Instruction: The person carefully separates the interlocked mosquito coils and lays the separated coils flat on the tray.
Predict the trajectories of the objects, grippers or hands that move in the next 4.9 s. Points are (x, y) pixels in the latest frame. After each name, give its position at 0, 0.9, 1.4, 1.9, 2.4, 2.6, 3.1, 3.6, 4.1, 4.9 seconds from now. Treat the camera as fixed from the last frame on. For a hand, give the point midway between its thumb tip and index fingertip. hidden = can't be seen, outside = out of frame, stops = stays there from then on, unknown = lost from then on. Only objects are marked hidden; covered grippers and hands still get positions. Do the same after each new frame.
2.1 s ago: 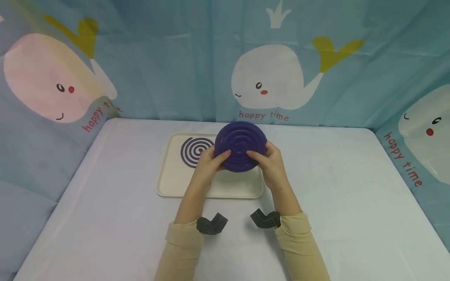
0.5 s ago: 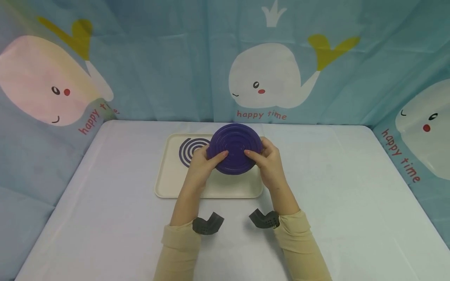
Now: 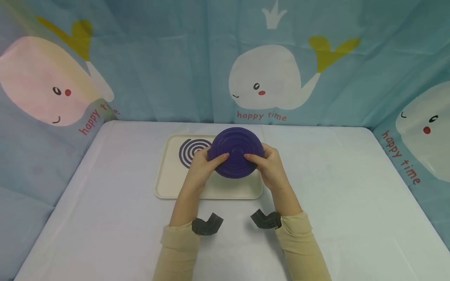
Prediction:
left hand: (223, 153) (224, 153) (223, 153) (223, 151) (222, 149) (220, 149) (209, 147) (211, 149) (223, 149) (224, 152)

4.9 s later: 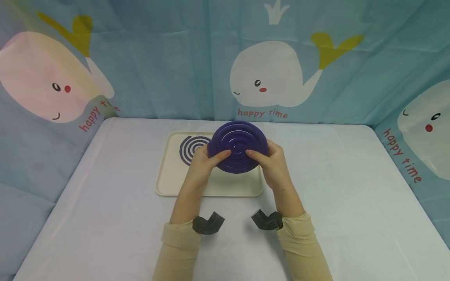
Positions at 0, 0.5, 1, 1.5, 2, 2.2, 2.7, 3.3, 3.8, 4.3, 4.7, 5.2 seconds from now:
interlocked pair of purple mosquito coils: (238, 147) (237, 147) (237, 148) (236, 148) (234, 147) (232, 147) (229, 147) (227, 147) (226, 147) (228, 147) (229, 145) (229, 140)
left hand: (225, 150) (224, 148) (224, 149) (223, 148) (221, 147) (220, 147) (217, 145) (213, 145) (212, 145) (215, 146) (215, 143) (222, 143)

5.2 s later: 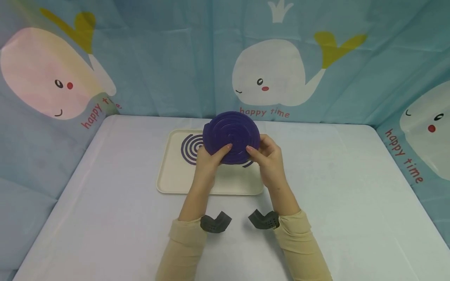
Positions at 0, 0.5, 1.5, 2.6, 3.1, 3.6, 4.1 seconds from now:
interlocked pair of purple mosquito coils: (231, 138) (229, 140) (225, 140) (224, 143) stops
left hand: (224, 142) (221, 141) (213, 138) (211, 138) stops

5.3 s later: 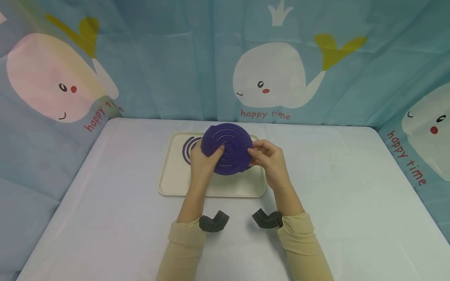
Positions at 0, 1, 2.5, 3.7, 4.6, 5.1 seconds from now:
interlocked pair of purple mosquito coils: (227, 148) (237, 139) (239, 142) (243, 148) stops
left hand: (215, 142) (210, 143) (219, 149) (221, 152) stops
right hand: (246, 149) (255, 142) (257, 141) (249, 150) stops

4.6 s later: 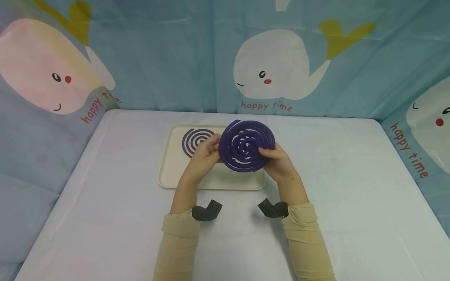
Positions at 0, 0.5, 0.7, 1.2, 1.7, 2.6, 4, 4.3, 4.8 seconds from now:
interlocked pair of purple mosquito coils: (247, 145) (247, 144) (249, 142) (246, 141) (242, 146) (240, 143) (238, 154) stops

